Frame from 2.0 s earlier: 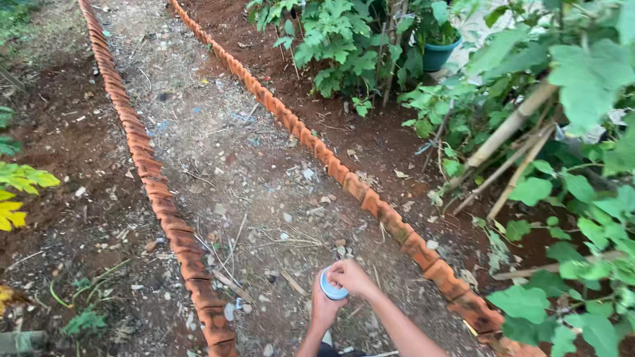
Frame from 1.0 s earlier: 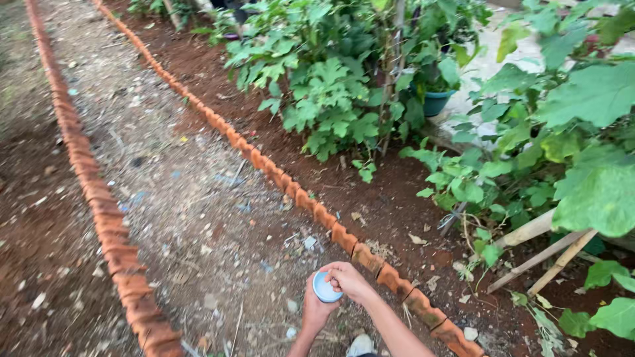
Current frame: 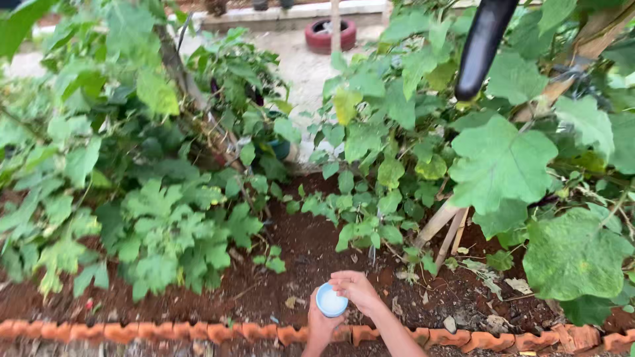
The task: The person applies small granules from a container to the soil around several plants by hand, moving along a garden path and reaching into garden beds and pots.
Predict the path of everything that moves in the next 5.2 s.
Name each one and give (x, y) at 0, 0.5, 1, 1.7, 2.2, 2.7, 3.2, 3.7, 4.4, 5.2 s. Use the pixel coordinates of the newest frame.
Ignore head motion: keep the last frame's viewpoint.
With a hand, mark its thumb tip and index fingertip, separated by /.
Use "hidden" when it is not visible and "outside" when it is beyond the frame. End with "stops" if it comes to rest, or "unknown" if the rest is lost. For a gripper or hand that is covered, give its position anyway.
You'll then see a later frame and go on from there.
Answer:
small light blue cup of white granules: (331, 300) (326, 268) (319, 252) (325, 242) (329, 245) (342, 260) (351, 272) (343, 269) (310, 275) (318, 249)
left hand: (345, 313)/(326, 287) (340, 281)/(318, 259) (333, 261)/(311, 243) (339, 249)/(318, 230) (345, 257)/(329, 232) (358, 274)/(345, 246) (363, 288)/(351, 258) (351, 286)/(339, 256) (318, 290)/(312, 263) (333, 263)/(322, 237)
right hand: (339, 284)/(333, 276) (349, 225)/(343, 221) (342, 207)/(337, 203) (346, 202)/(336, 197) (335, 248)/(326, 244) (344, 267)/(341, 264) (352, 262)/(348, 267) (394, 258)/(386, 262) (366, 264)/(371, 258) (317, 255)/(317, 252)

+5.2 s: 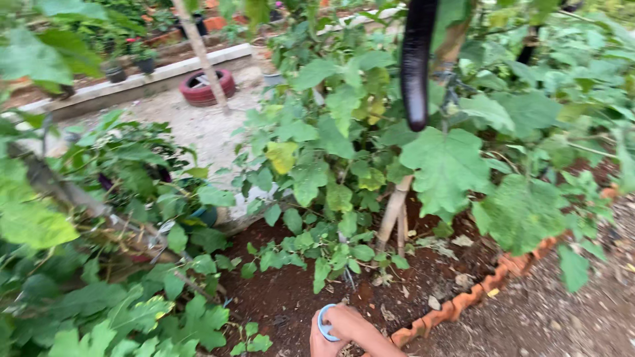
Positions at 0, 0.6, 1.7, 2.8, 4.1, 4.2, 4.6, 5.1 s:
small light blue cup of white granules: (330, 323) (331, 300) (293, 281) (296, 320) outside outside outside outside
left hand: (353, 335)/(331, 307) (349, 303)/(321, 288) (309, 277)/(281, 278) (316, 310)/(284, 314) outside outside outside outside
right hand: (331, 331)/(329, 327) (329, 287)/(328, 289) (306, 236)/(303, 234) (303, 322)/(295, 325) outside outside outside outside

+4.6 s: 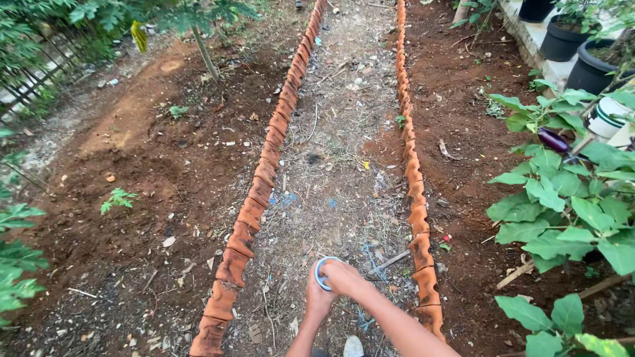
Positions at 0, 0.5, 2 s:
small light blue cup of white granules: (327, 275) (314, 239) (371, 215)
left hand: (345, 287)/(322, 260) (331, 253)/(312, 227) (373, 228)/(374, 205)
right hand: (327, 282)/(322, 276) (312, 248)/(309, 245) (379, 210)/(376, 208)

